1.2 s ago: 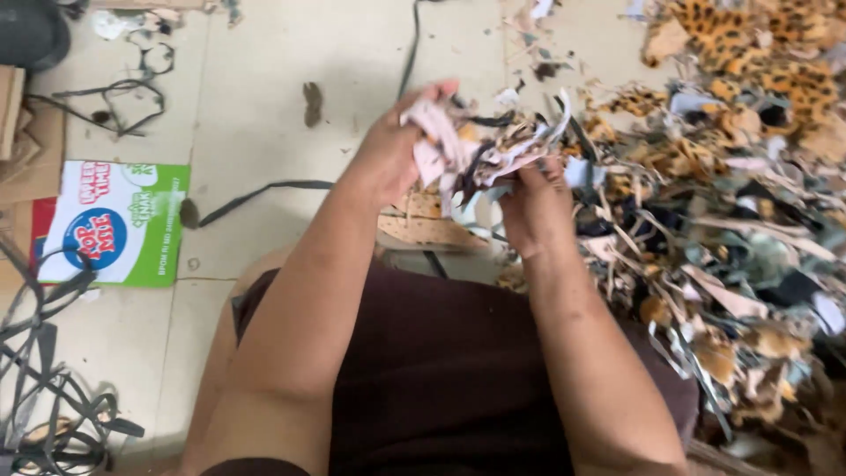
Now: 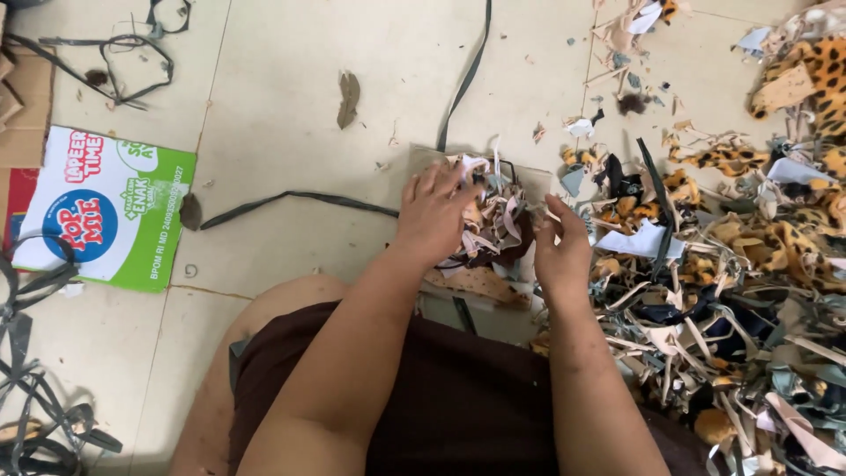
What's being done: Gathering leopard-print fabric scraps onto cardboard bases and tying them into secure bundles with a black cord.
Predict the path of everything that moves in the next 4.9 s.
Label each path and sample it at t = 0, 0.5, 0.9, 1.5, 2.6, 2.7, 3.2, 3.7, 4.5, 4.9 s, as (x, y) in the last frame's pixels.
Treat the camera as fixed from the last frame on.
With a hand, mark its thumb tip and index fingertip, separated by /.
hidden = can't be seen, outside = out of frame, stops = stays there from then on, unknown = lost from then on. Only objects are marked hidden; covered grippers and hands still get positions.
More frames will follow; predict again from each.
dark navy fabric scrap: hidden hidden hidden hidden outside outside outside (509, 249) (467, 254) (457, 250)
leopard-print fabric scrap: hidden hidden hidden hidden (796, 296) outside (839, 333) (508, 188) (481, 204) (490, 187)
left hand: (458, 213)/(478, 189) (494, 180)/(513, 172) (497, 188)/(488, 194) (483, 229)/(493, 194) (673, 351)/(690, 323) (698, 347)/(707, 326) (791, 397)/(782, 296) (497, 214)/(490, 202) (454, 205)/(450, 199) (442, 173)/(439, 163)
right hand: (550, 224)/(550, 195) (535, 230)/(537, 209) (536, 226)/(536, 202) (482, 242)/(495, 205) outside outside outside (549, 247)/(559, 232) (502, 237)/(511, 222) (533, 215)/(535, 203)

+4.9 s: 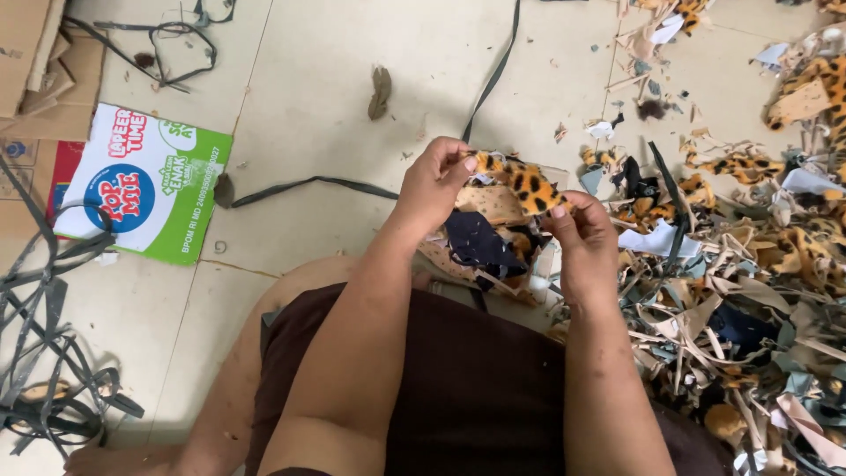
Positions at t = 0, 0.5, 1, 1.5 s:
leopard-print fabric scrap: (516, 180) (491, 182) stops
left hand: (471, 163)/(468, 155) (438, 183)/(456, 169) (450, 195)/(446, 199) (449, 207)/(462, 210)
right hand: (556, 208)/(558, 197) (542, 228)/(524, 205) (546, 235)/(524, 213) (509, 260)/(512, 248)

